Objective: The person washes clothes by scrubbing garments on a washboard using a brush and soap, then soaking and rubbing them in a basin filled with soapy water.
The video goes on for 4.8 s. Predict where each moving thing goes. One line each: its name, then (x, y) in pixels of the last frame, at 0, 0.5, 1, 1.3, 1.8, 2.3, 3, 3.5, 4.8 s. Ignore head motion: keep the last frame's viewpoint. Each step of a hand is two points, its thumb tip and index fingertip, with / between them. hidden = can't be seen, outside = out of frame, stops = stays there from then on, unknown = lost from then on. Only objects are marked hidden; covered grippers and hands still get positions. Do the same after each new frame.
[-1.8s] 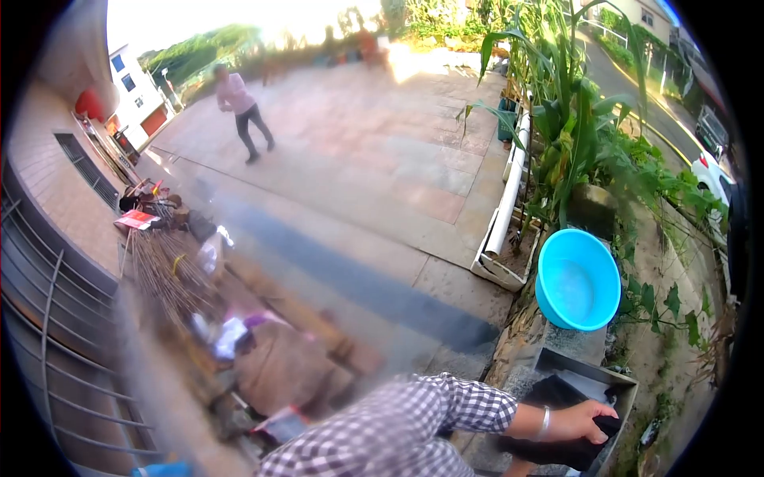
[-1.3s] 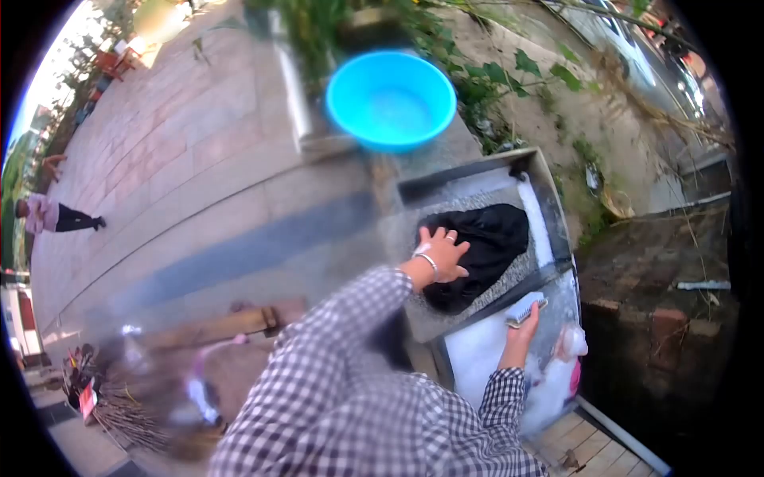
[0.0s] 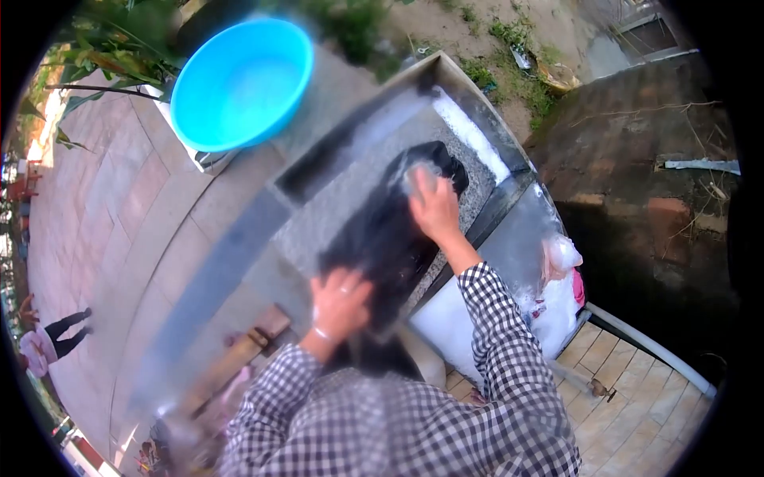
black garment: (388, 233) (396, 223) (399, 215) (398, 216) (398, 214) (402, 216) (392, 234) (390, 234) (413, 217)
scrub brush: (419, 179) (443, 141) (455, 151) (426, 197) (448, 171) (462, 163) (431, 147) (428, 138) (504, 121)
left hand: (357, 300)/(367, 286) (360, 301)/(367, 284) (361, 300)/(369, 282) (360, 300)/(369, 281) (359, 299)/(369, 281) (359, 300)/(369, 280) (369, 302)/(374, 280) (383, 304)/(379, 278) (360, 284)/(369, 257)
right hand: (413, 202)/(419, 176) (430, 156)/(440, 134) (447, 163)/(459, 145) (426, 218)/(433, 190) (440, 190)/(449, 165) (449, 178)/(461, 157) (428, 156)/(436, 133) (422, 132)/(431, 120) (505, 111)/(500, 101)

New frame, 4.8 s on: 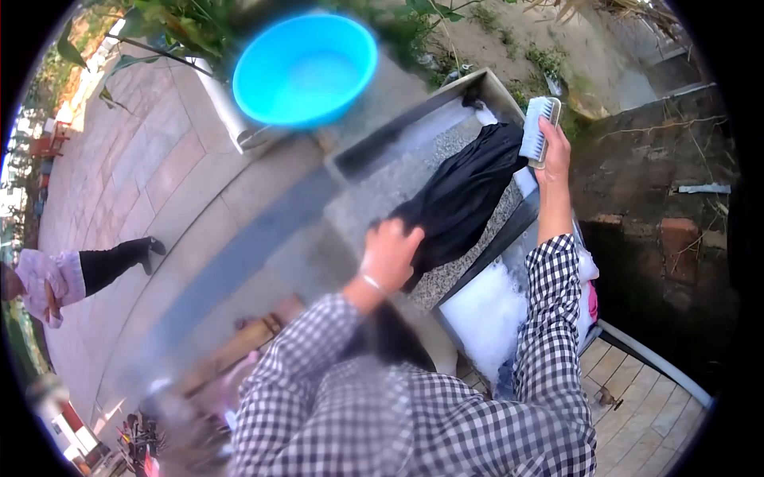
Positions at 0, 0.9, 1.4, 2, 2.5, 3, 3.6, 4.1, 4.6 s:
black garment: (457, 203) (430, 205) (445, 185) (426, 204) (436, 201) (433, 203) (429, 205) (427, 210) (435, 202)
scrub brush: (540, 130) (467, 222) (417, 200) (451, 159) (483, 161) (487, 157) (466, 141) (479, 155) (483, 166)
left hand: (402, 259)/(415, 234) (410, 258)/(404, 234) (409, 261)/(405, 245) stops
right hand: (541, 121)/(537, 113) (462, 237)/(474, 208) (428, 202)/(428, 174) (446, 179)/(451, 156) (469, 178)/(477, 155) (477, 173)/(485, 155) (456, 154)/(464, 134) (473, 166)/(483, 148) (473, 181)/(483, 162)

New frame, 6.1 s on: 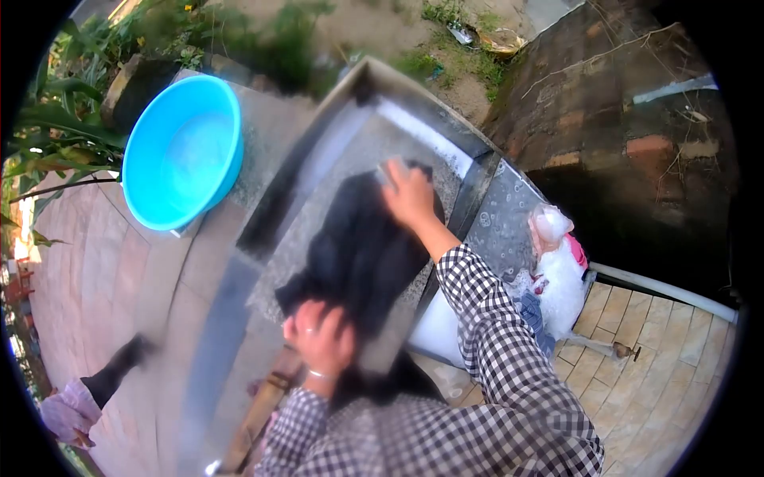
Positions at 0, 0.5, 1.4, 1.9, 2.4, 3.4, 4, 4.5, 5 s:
black garment: (361, 253) (390, 256) (378, 239) (372, 258) (370, 253) (376, 246) (374, 245) (391, 229) (408, 214)
scrub brush: (389, 174) (510, 235) (517, 230) (380, 222) (389, 175) (413, 162) (387, 189) (438, 163) (507, 238)
left hand: (345, 326)/(339, 313) (347, 287)/(339, 273) (362, 317)/(365, 284) (354, 337)/(362, 313) (356, 327)/(353, 305) (356, 327)/(355, 301) (359, 320)/(361, 295) (377, 318)/(374, 288) (384, 258)/(385, 226)
right hand: (389, 189)/(393, 162) (500, 239)/(518, 225) (515, 224)/(521, 217) (389, 240)/(382, 213) (387, 194)/(389, 167) (406, 176)/(413, 154) (389, 210)/(390, 181) (434, 177)/(449, 153) (498, 235)/(508, 230)

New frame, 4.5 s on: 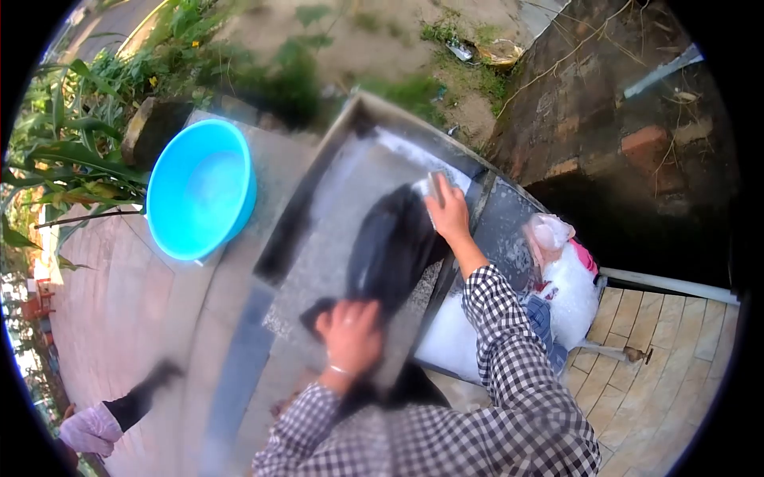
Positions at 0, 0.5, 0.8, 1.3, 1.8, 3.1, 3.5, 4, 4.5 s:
black garment: (388, 253) (403, 238) (429, 252) (385, 257) (375, 264) (359, 287) (354, 287) (346, 294) (342, 300)
scrub brush: (432, 187) (512, 252) (526, 258) (374, 295) (370, 288) (492, 255) (417, 269) (389, 228) (385, 246)
left hand: (379, 334)/(375, 307) (383, 280)/(382, 251) (409, 255)/(395, 222) (373, 329)/(361, 299) (365, 350)/(358, 334) (329, 325)/(286, 296) (354, 328)/(334, 295) (338, 328)/(321, 304) (338, 329)/(322, 304)
right hand: (430, 200)/(442, 177) (502, 250)/(513, 244) (516, 259)/(527, 255) (389, 303)/(388, 271) (381, 295)/(378, 266) (483, 253)/(501, 235) (415, 283)/(423, 252) (383, 235)/(384, 208) (379, 245)/(379, 216)

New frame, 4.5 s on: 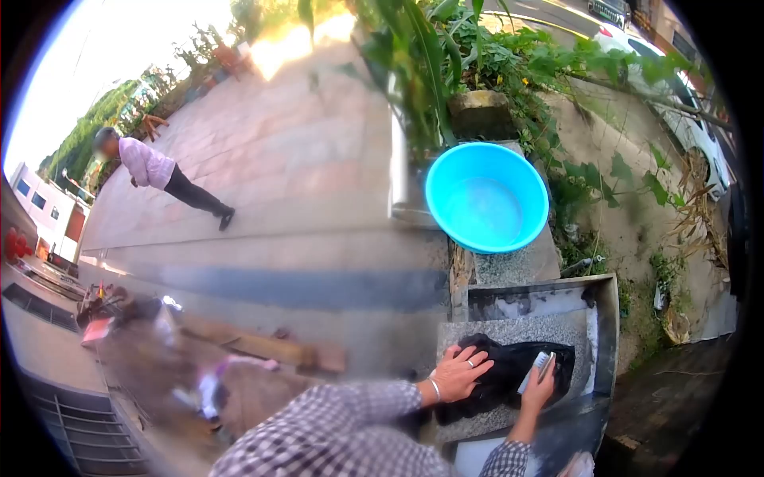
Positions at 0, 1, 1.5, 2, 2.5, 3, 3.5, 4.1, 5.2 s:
black garment: (501, 373) (519, 387) (526, 385) (527, 383) (526, 380) (529, 376) (526, 377) (521, 376) (535, 372)
scrub brush: (536, 372) (566, 383) (574, 376) (579, 365) (573, 364) (561, 354) (549, 359) (524, 376) (584, 358)
left hand: (473, 383)/(491, 362) (463, 397)/(484, 387) (465, 396)/(486, 387) stops
right hand: (535, 368)/(554, 354) (553, 383)/(571, 376) (561, 377)/(577, 372) (563, 369)/(580, 362) (561, 369)/(578, 363) (550, 364)/(569, 355) (539, 372)/(560, 360) (531, 383)/(554, 369) (571, 360)/(587, 355)

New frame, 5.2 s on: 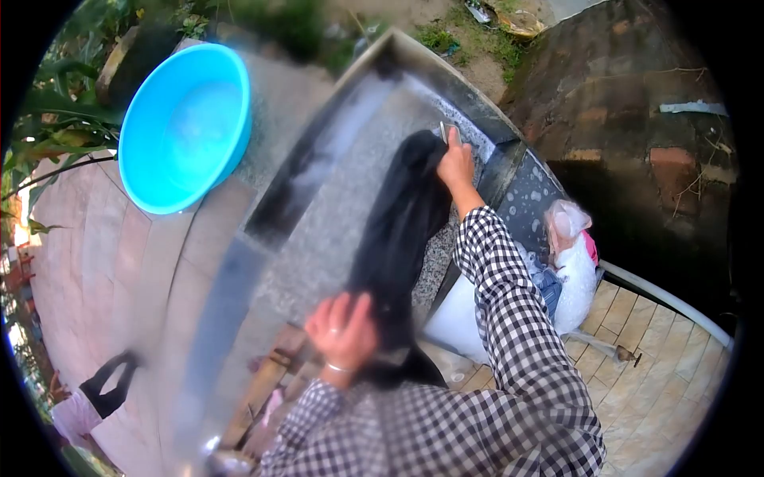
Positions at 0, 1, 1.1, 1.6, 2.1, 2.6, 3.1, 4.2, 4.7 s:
black garment: (396, 233) (426, 292) (423, 293) (554, 289) (542, 223) (512, 235) (581, 262) stops
scrub brush: (448, 135) (442, 202) (476, 220) (549, 257) (532, 225) (548, 277) (559, 331) hidden (542, 313)
blue striped garment: (546, 284) (546, 284) (546, 284) (546, 284) (546, 284) (546, 284) (546, 284) (503, 246) (530, 260)
left hand: (360, 320)/(364, 299) (364, 318)/(368, 298) (359, 305)/(361, 285) (513, 268)/(523, 247) (501, 246)/(521, 224) (489, 226)/(490, 212) (520, 319)/(538, 306) (486, 245)/(483, 229) (531, 263)/(533, 249)
right hand: (435, 150)/(448, 128) (438, 220)/(454, 186) (473, 236)/(492, 204) (549, 254)/(564, 244) (527, 234)/(539, 219) (523, 246)/(524, 238) (552, 333)/(571, 319) (496, 268)/(501, 255) (540, 313)/(553, 296)

